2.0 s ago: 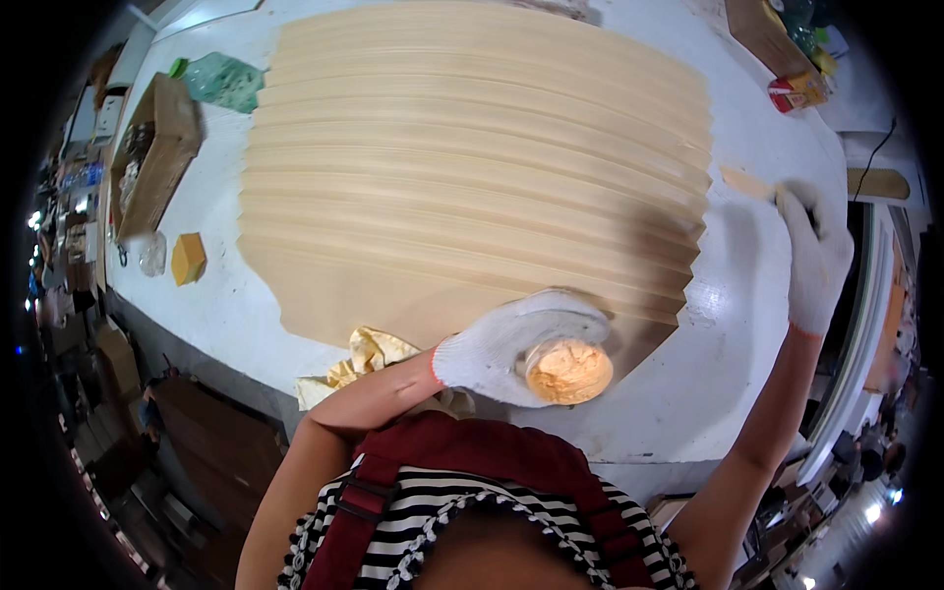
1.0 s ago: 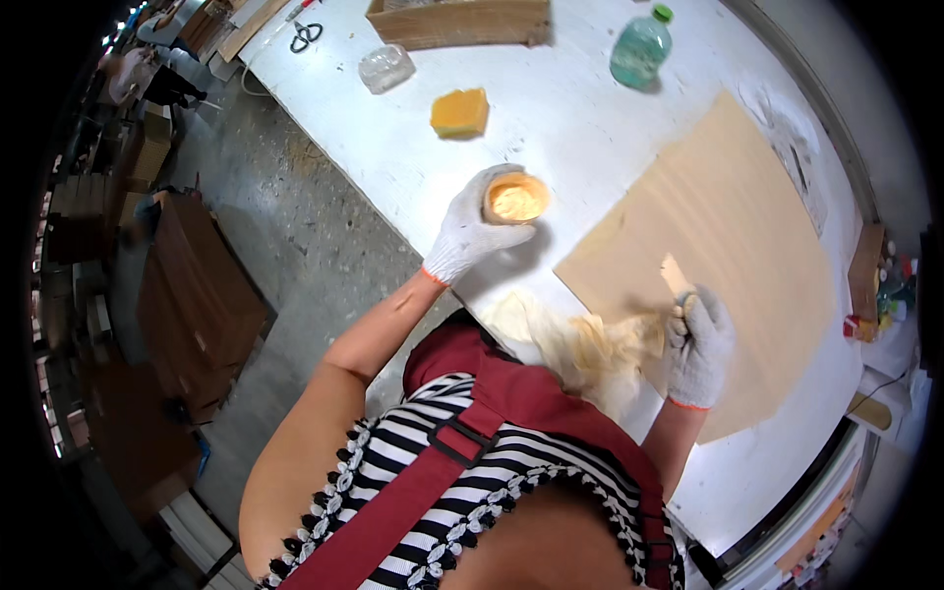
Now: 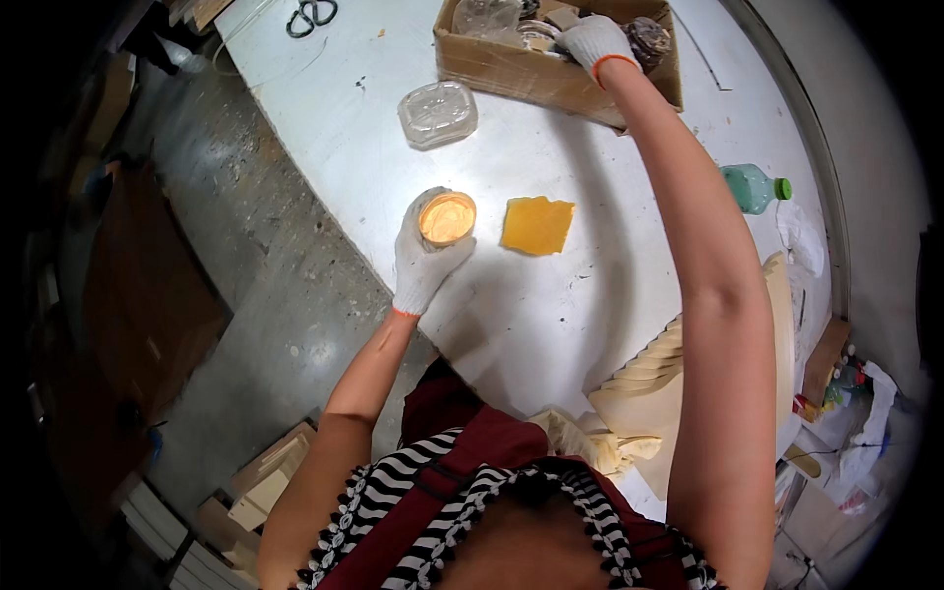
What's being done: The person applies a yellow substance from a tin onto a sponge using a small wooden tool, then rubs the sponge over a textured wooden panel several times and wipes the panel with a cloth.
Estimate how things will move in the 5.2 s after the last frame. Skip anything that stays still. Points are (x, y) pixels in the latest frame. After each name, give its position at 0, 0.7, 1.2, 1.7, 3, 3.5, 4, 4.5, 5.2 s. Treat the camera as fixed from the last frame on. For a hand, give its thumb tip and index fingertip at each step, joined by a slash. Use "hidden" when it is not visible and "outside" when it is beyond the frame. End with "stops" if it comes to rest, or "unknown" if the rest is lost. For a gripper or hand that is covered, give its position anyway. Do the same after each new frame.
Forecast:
small round tin of yellow-orange paste: (447, 220) (449, 173) (552, 158) stops
clear plastic container: (438, 114) (491, 124) (592, 144) (585, 170) (594, 197) stops
yellow sponge-like block: (537, 226) (537, 226) (537, 226) (517, 230) (793, 345) stops
stained cream cloth: (597, 445) (597, 445) (597, 445) (597, 445) (761, 430) (763, 430) (764, 418) (757, 451) (763, 423)
left hand: (465, 243)/(434, 198) (482, 198)/(442, 151) (534, 184)/(524, 128) (507, 253)/(487, 197) (789, 353)/(791, 306) stops
right hand: (556, 39)/(562, 41) (493, 144)/(513, 107) (591, 168)/(618, 118) (557, 193)/(577, 164) (765, 404)/(768, 398) (769, 422)/(770, 419) (771, 419)/(775, 412) (774, 438)/(777, 434) (763, 425)/(764, 421)

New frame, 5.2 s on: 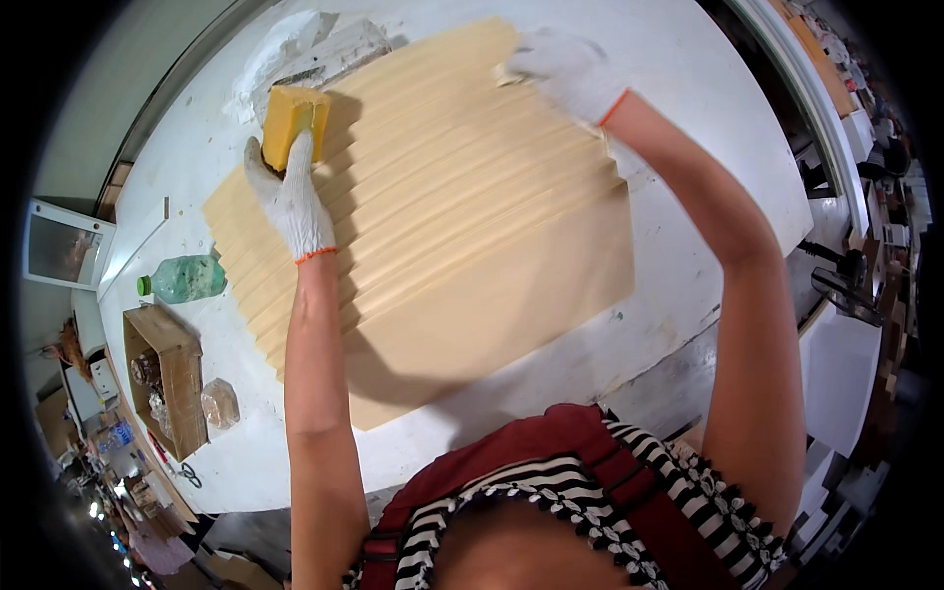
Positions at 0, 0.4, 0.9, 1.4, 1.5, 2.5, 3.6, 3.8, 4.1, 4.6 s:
yellow sponge-like block: (295, 125) (284, 131) (522, 210) (579, 250) (611, 230) (532, 48) (599, 50) (619, 96) (583, 196) (650, 131)
stained cream cloth: (531, 77) (655, 194) (664, 219) stops
left hand: (299, 136)/(254, 145) (291, 136)/(248, 148) (507, 260)/(454, 199) (578, 318)/(497, 226) (563, 317)/(481, 217) (511, 283)/(513, 228) (513, 278)/(509, 221) (545, 266)/(489, 179) (604, 261)/(534, 161) (556, 263)/(523, 171)
right hand: (534, 77)/(526, 76) (669, 155)/(661, 144) (580, 278)/(583, 211) (586, 294)/(582, 231) (617, 275)/(615, 217) (532, 49)/(533, 23) (617, 61)/(595, 19) (652, 128)/(610, 78) (613, 245)/(590, 152) (662, 143)/(639, 102)

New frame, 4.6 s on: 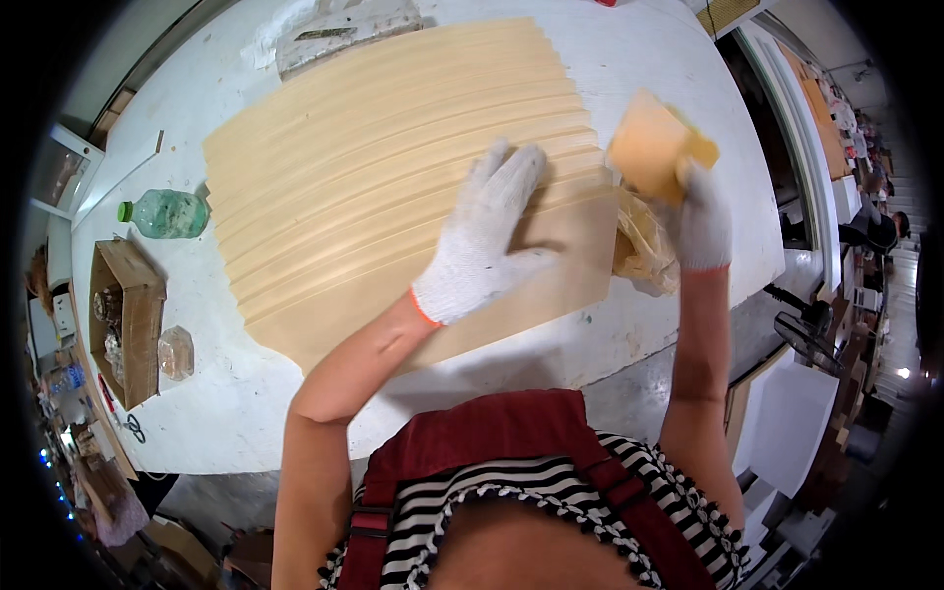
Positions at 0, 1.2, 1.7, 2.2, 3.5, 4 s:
yellow sponge-like block: (658, 147) (551, 44) (547, 42) (554, 44) stops
left hand: (547, 251)/(535, 158) (515, 252)/(525, 206) unknown
right hand: (668, 159)/(653, 121) (549, 58)/(558, 38) (549, 51)/(557, 33) (557, 49)/(564, 36) (554, 57)/(561, 36) (551, 54)/(562, 33)

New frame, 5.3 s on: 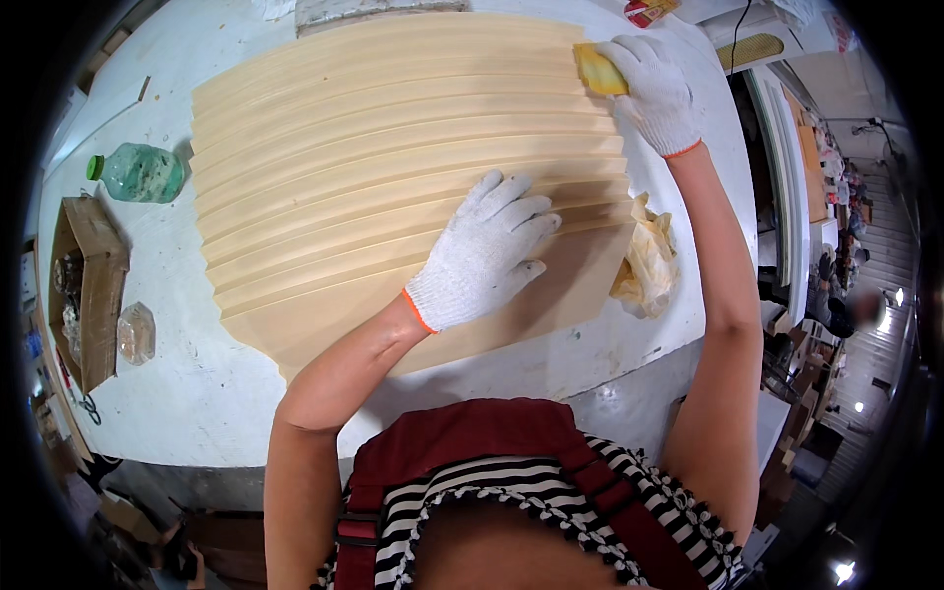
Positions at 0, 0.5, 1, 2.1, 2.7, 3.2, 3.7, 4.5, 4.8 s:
yellow sponge-like block: (600, 69) (607, 70) (608, 70) (653, 83) (624, 269) (434, 247) (406, 222) (415, 223) (419, 225)
stained cream cloth: (645, 258) (645, 258) (645, 258) (645, 258) (645, 258) (628, 238) (595, 207) (599, 198) (602, 192)
right hand: (615, 80)/(605, 47) (625, 86)/(609, 48) (620, 83)/(610, 47) (650, 96)/(658, 65) (644, 294)/(617, 250) (647, 271)/(679, 259) (634, 238)/(651, 217) (618, 210)/(635, 198) (615, 198)/(629, 189)

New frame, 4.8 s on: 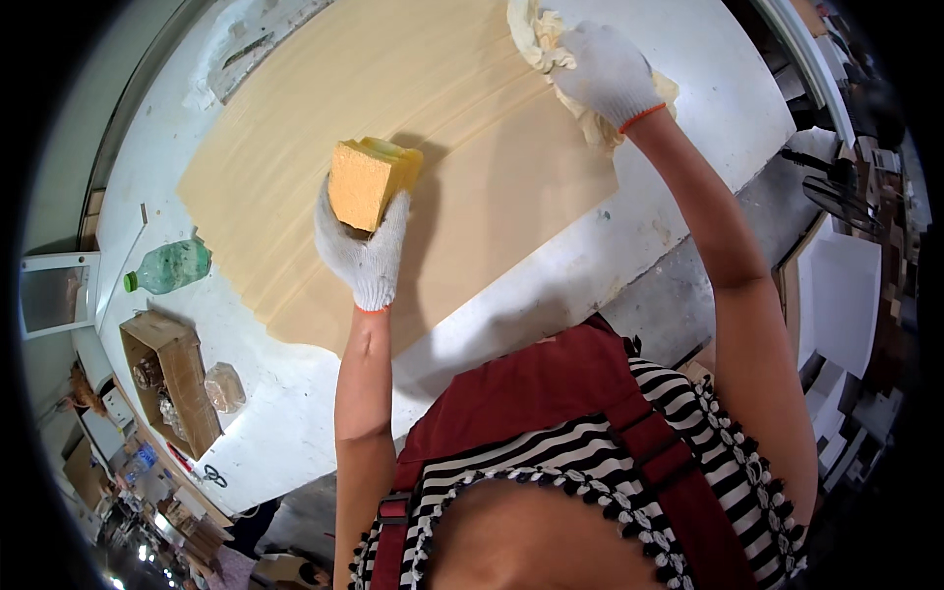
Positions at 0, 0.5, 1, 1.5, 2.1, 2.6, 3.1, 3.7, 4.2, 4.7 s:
yellow sponge-like block: (372, 180) (375, 183) (374, 182) (374, 180) (371, 180) (371, 178) (364, 183) (363, 187) (327, 206) (327, 193)
stained cream cloth: (568, 74) (587, 91) (583, 90) (589, 89) (583, 90) (607, 74) (510, 68) (504, 65) (473, 131) (613, 48)
left hand: (401, 192)/(346, 169) (404, 193)/(346, 171) (403, 193)/(346, 172) (402, 193)/(344, 171) (399, 188)/(344, 168) (398, 186)/(344, 167) (390, 195)/(334, 177) (387, 199)/(329, 180) (350, 220)/(290, 211) (348, 206)/(292, 195)
right hand: (558, 67)/(570, 53) (566, 68)/(582, 39) (556, 72)/(573, 53) (565, 68)/(577, 51) (564, 63)/(572, 48) (611, 55)/(616, 40) (545, 89)/(542, 75) (547, 81)/(548, 64) (469, 186)/(447, 155) (629, 32)/(641, 10)

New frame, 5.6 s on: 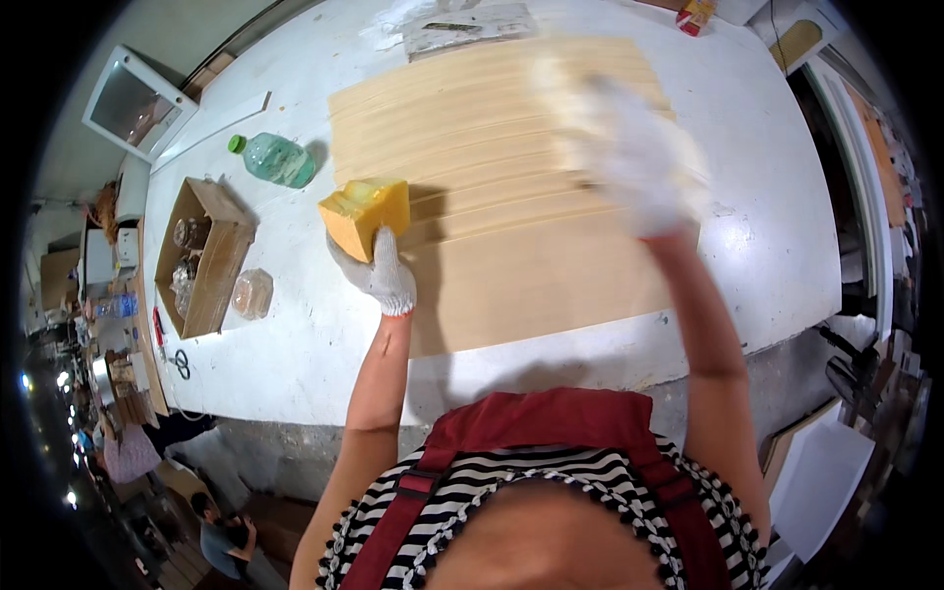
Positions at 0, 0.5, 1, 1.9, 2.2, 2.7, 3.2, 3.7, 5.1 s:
yellow sponge-like block: (364, 214) (346, 240) (321, 249) (317, 256) (316, 252) (316, 257) (324, 257) (327, 249) (452, 141)
stained cream cloth: (597, 130) (613, 64) (644, 102) (710, 130) (434, 174) (758, 185) (467, 154) (525, 132) (459, 332)
left hand: (382, 229)/(333, 214) (383, 236)/(332, 223) (320, 262)/(307, 254) (323, 269)/(302, 263) (322, 267)/(300, 257) (324, 270)/(302, 264) (334, 272)/(310, 268) (335, 267)/(312, 258) (412, 273)/(337, 251)
right hand: (580, 146)/(576, 108) (650, 73)/(657, 73) (574, 73)/(592, 67) (710, 99)/(707, 72) (387, 214)/(376, 198) (768, 135)/(771, 128) (466, 152)/(464, 143) (540, 134)/(541, 122) (462, 155)/(461, 112)

